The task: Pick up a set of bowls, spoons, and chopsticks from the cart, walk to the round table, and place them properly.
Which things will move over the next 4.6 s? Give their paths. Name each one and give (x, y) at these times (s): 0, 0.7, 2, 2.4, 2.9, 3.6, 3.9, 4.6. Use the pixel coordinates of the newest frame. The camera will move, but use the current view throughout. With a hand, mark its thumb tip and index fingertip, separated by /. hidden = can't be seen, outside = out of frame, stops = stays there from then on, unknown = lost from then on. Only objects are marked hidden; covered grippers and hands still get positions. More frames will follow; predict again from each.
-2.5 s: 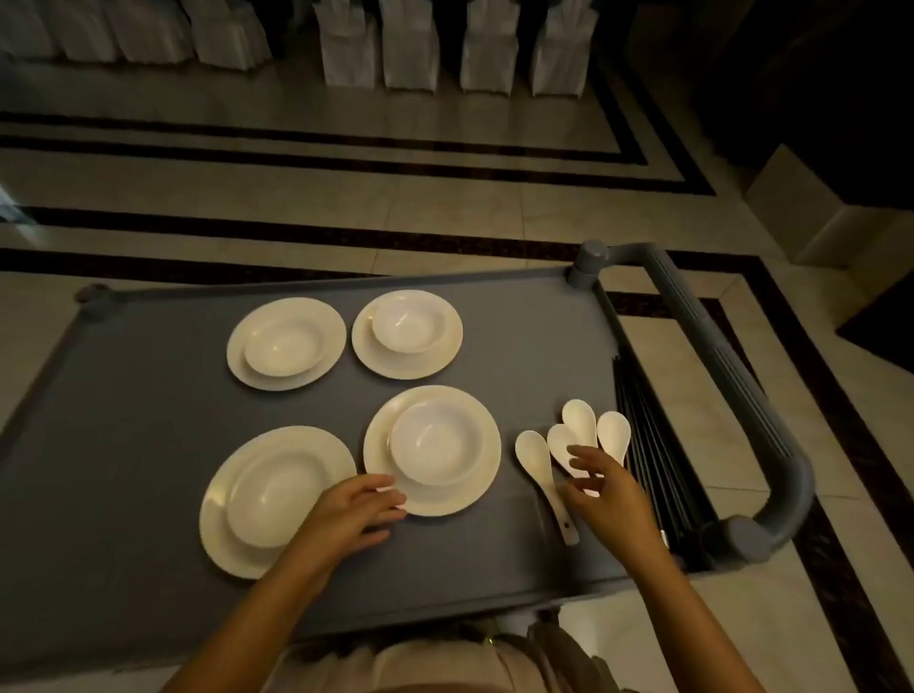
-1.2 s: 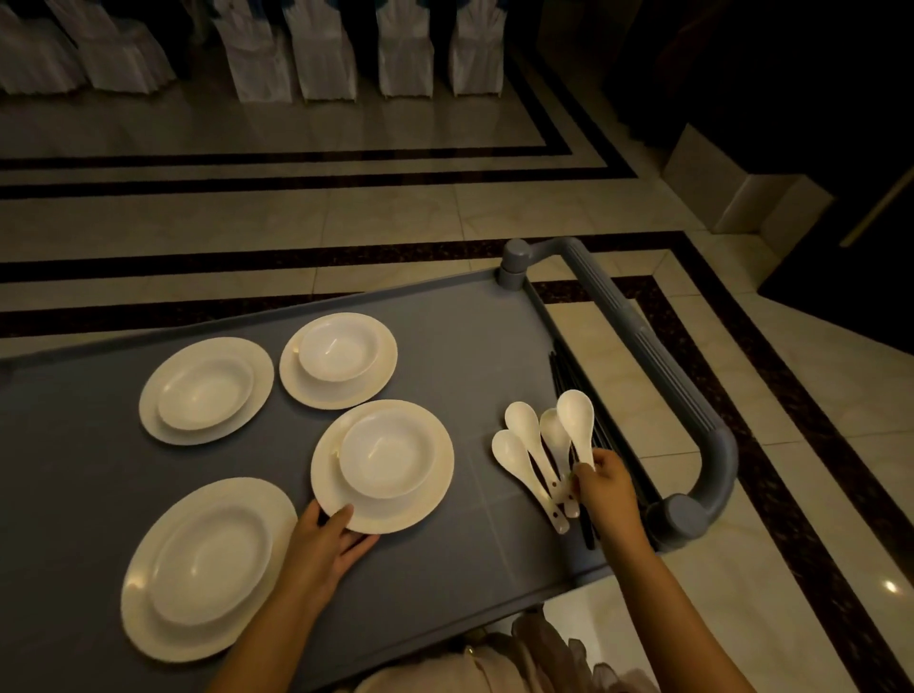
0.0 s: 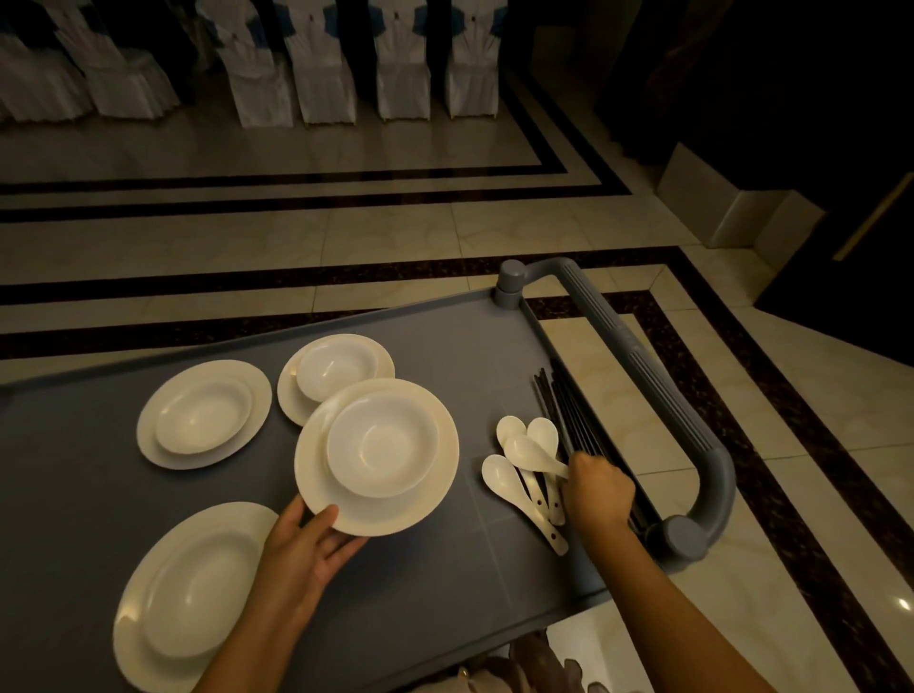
white bowl on plate: (378, 453) (292, 459) hidden hidden hidden hidden hidden hidden
white ceramic spoon: (536, 457) (461, 395) hidden hidden hidden hidden hidden hidden
pair of black chopsticks: (560, 429) (477, 409) hidden hidden hidden hidden hidden hidden
left hand: (338, 506)/(329, 470) (253, 529)/(239, 498) unknown
right hand: (573, 469)/(574, 470) (471, 419)/(468, 433) unknown

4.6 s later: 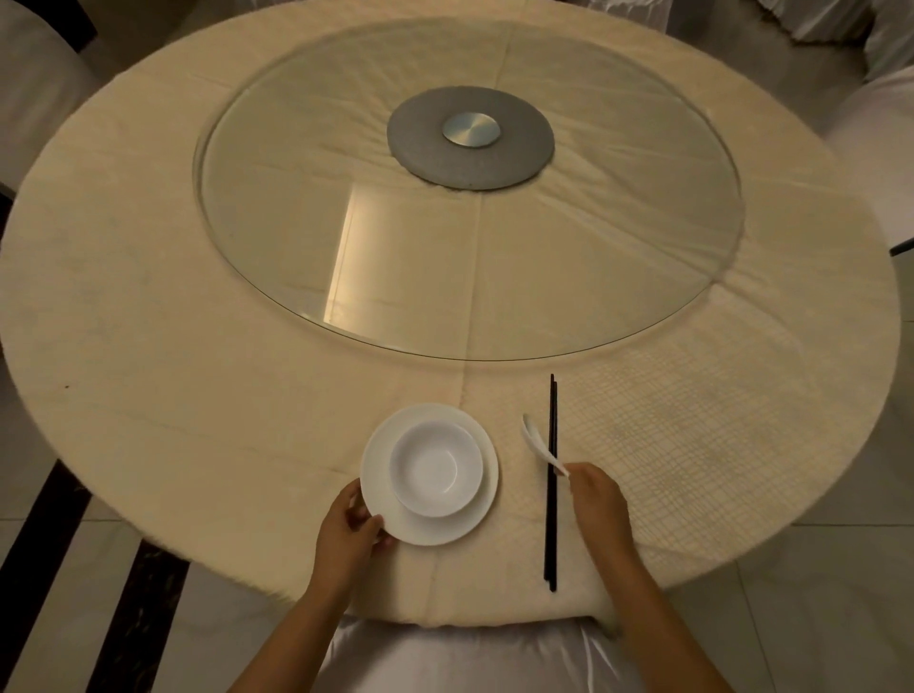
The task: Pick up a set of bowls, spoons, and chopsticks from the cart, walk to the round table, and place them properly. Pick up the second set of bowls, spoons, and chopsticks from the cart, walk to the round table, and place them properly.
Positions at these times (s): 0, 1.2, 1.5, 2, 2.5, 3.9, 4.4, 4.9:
white bowl on plate: (431, 473) (431, 474) (433, 478) (439, 488) (442, 495) hidden hidden hidden
white ceramic spoon: (541, 446) (455, 468) (455, 468) (455, 468) (455, 468) hidden hidden hidden
pair of black chopsticks: (551, 484) (551, 484) (549, 485) (540, 498) (544, 507) hidden hidden hidden
left hand: (379, 520)/(373, 477) (364, 488)/(366, 447) (363, 505)/(369, 457) (369, 518)/(377, 466) (380, 465)/(371, 431) unknown
right hand: (560, 469)/(547, 475) (547, 481)/(563, 485) (546, 495)/(550, 495) (542, 508)/(543, 503) (574, 496)/(589, 479) unknown

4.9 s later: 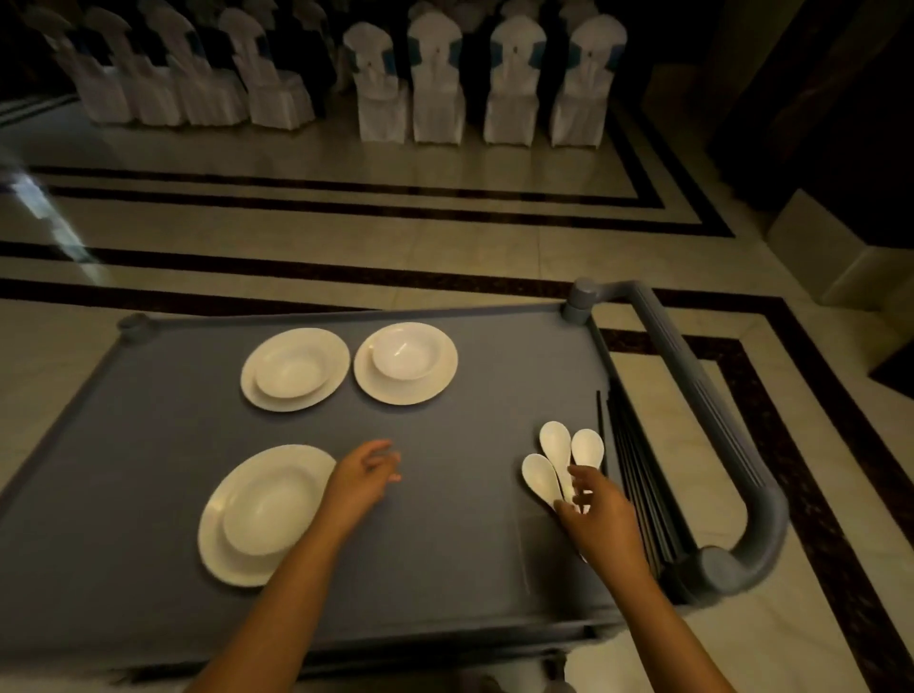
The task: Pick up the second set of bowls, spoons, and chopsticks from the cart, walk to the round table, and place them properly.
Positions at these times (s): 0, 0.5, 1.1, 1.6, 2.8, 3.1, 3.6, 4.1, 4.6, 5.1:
white bowl on plate: (406, 360) (406, 360) (407, 368) (430, 370) (403, 361) (372, 365) (352, 371) (214, 407) outside hidden
white ceramic spoon: (587, 454) (587, 454) (587, 464) (622, 466) (611, 461) (602, 464) (606, 445) (392, 350) outside hidden
pair of black chopsticks: hidden hidden hidden (606, 462) (594, 483) (582, 484) (586, 467) (383, 381) outside hidden
left hand: (394, 456)/(393, 443) (385, 394)/(383, 397) (383, 404)/(382, 396) (398, 405)/(399, 392) (369, 398)/(370, 379) (336, 406)/(339, 385) (314, 412)/(319, 394) (170, 486)/(172, 466) outside unknown
right hand: (557, 502)/(568, 471) (556, 499)/(559, 495) (564, 503)/(573, 500) (613, 491)/(628, 490) (605, 489)/(618, 490) (583, 491)/(601, 495) (582, 465)/(587, 482) (365, 380)/(372, 394) outside unknown

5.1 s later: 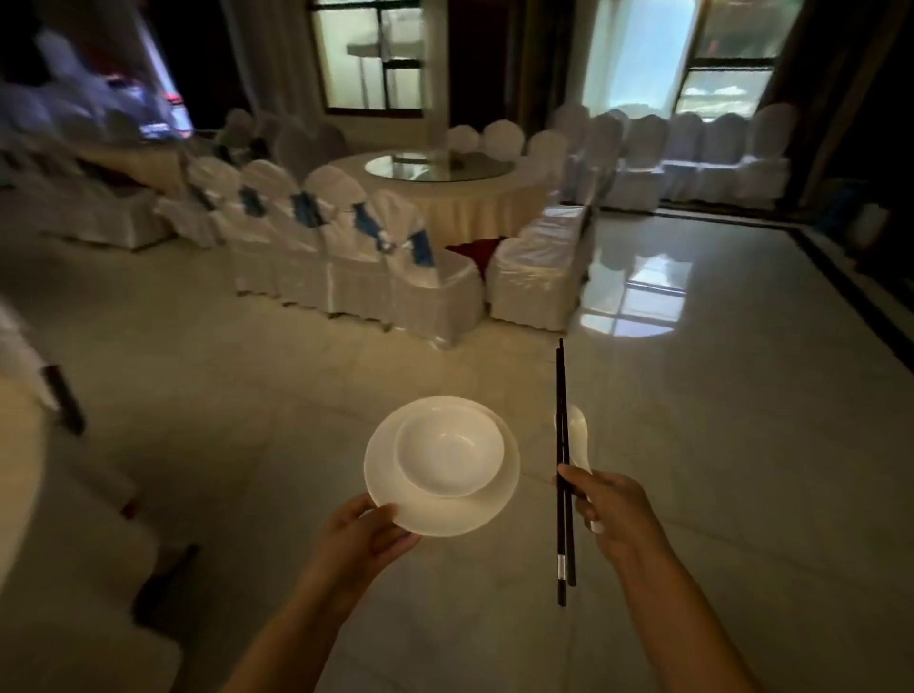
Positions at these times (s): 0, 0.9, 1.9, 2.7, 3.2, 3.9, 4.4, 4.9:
white bowl on plate: (444, 462) (183, 331) outside outside outside stops
white ceramic spoon: (577, 446) (250, 282) outside outside outside outside outside outside
pair of black chopsticks: (564, 472) (247, 287) outside outside outside outside outside outside
left hand: (388, 505)/(396, 493) (169, 355)/(169, 349) outside outside outside outside outside outside
right hand: (546, 463)/(544, 475) (246, 293)/(254, 299) outside outside outside outside outside outside

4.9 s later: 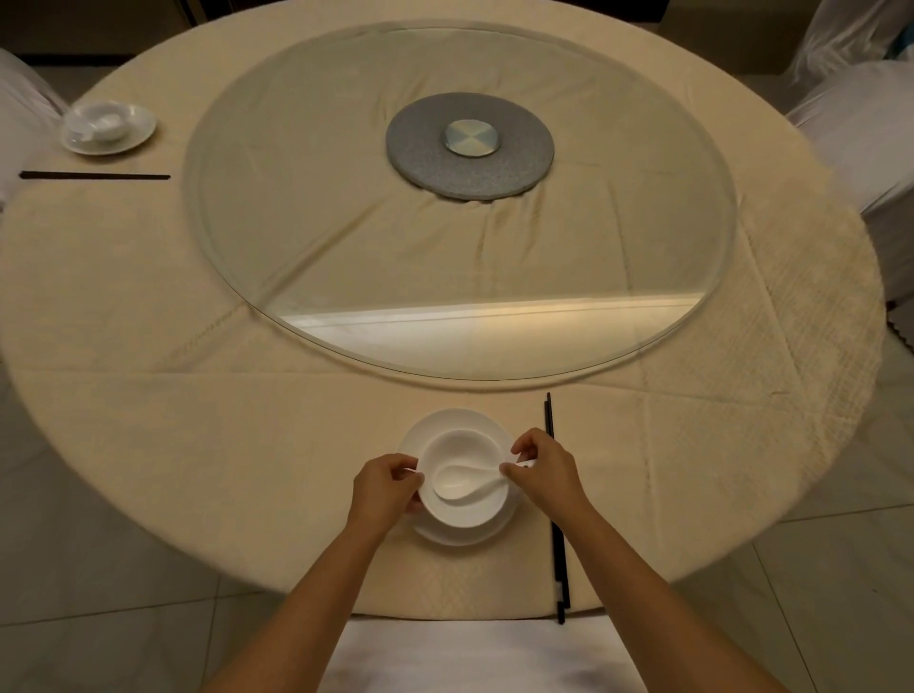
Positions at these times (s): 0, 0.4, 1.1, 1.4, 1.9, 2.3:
white bowl on plate: (461, 477) (459, 478) (459, 482) (463, 486) (464, 488) (467, 498)
left hand: (414, 478)/(421, 468) (384, 465)/(381, 464) (393, 503)/(403, 462) (394, 511)/(403, 470) (392, 503)/(387, 469) (346, 443)/(347, 420)
right hand: (501, 466)/(513, 454) (559, 459)/(574, 460) (556, 505)/(565, 512) (557, 505)/(565, 514) (560, 491)/(572, 495) (480, 395)/(487, 388)

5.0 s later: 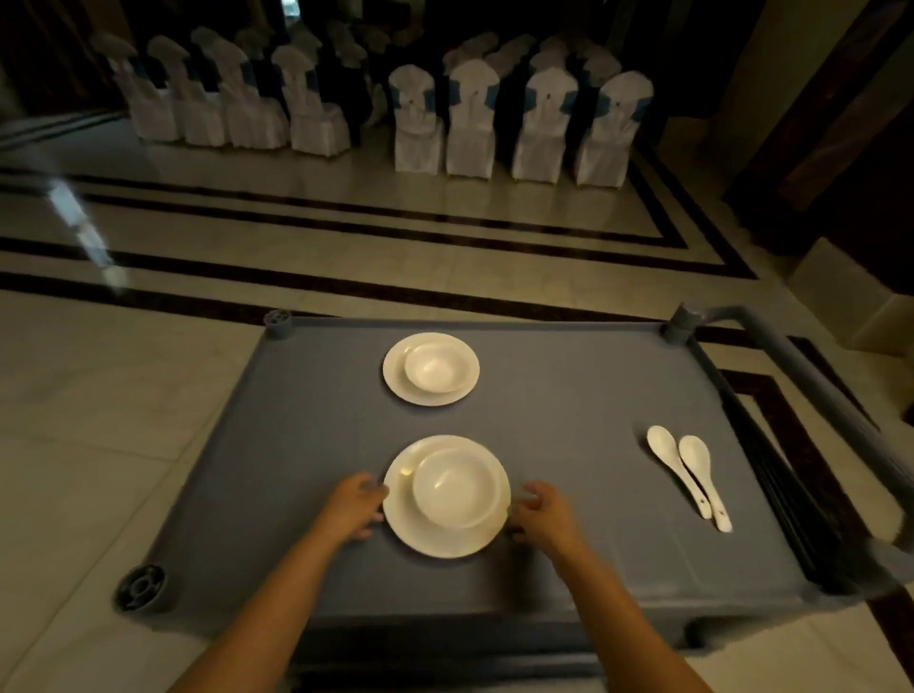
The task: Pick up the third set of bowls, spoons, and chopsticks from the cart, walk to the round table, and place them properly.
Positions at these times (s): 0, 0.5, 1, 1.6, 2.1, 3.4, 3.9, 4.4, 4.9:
white bowl on plate: (448, 493) (468, 474) (556, 445) (562, 426) (555, 424) (472, 396) (136, 503) hidden hidden
white ceramic spoon: (703, 476) (703, 476) (703, 476) (703, 476) (703, 476) (617, 391) (295, 413) hidden hidden
pair of black chopsticks: hidden hidden hidden (750, 469) (751, 494) (638, 404) (332, 420) outside hidden
left hand: (387, 488)/(376, 479) (420, 484)/(420, 464) (507, 452)/(505, 424) (514, 437)/(506, 407) (506, 438)/(502, 406) (429, 428)/(417, 398) (36, 620)/outside unknown
right hand: (510, 512)/(520, 491) (528, 490)/(520, 481) (708, 481)/(708, 475) (766, 499)/(767, 492) (749, 498)/(752, 503) (619, 406)/(636, 415) (289, 433)/(306, 440) outside unknown

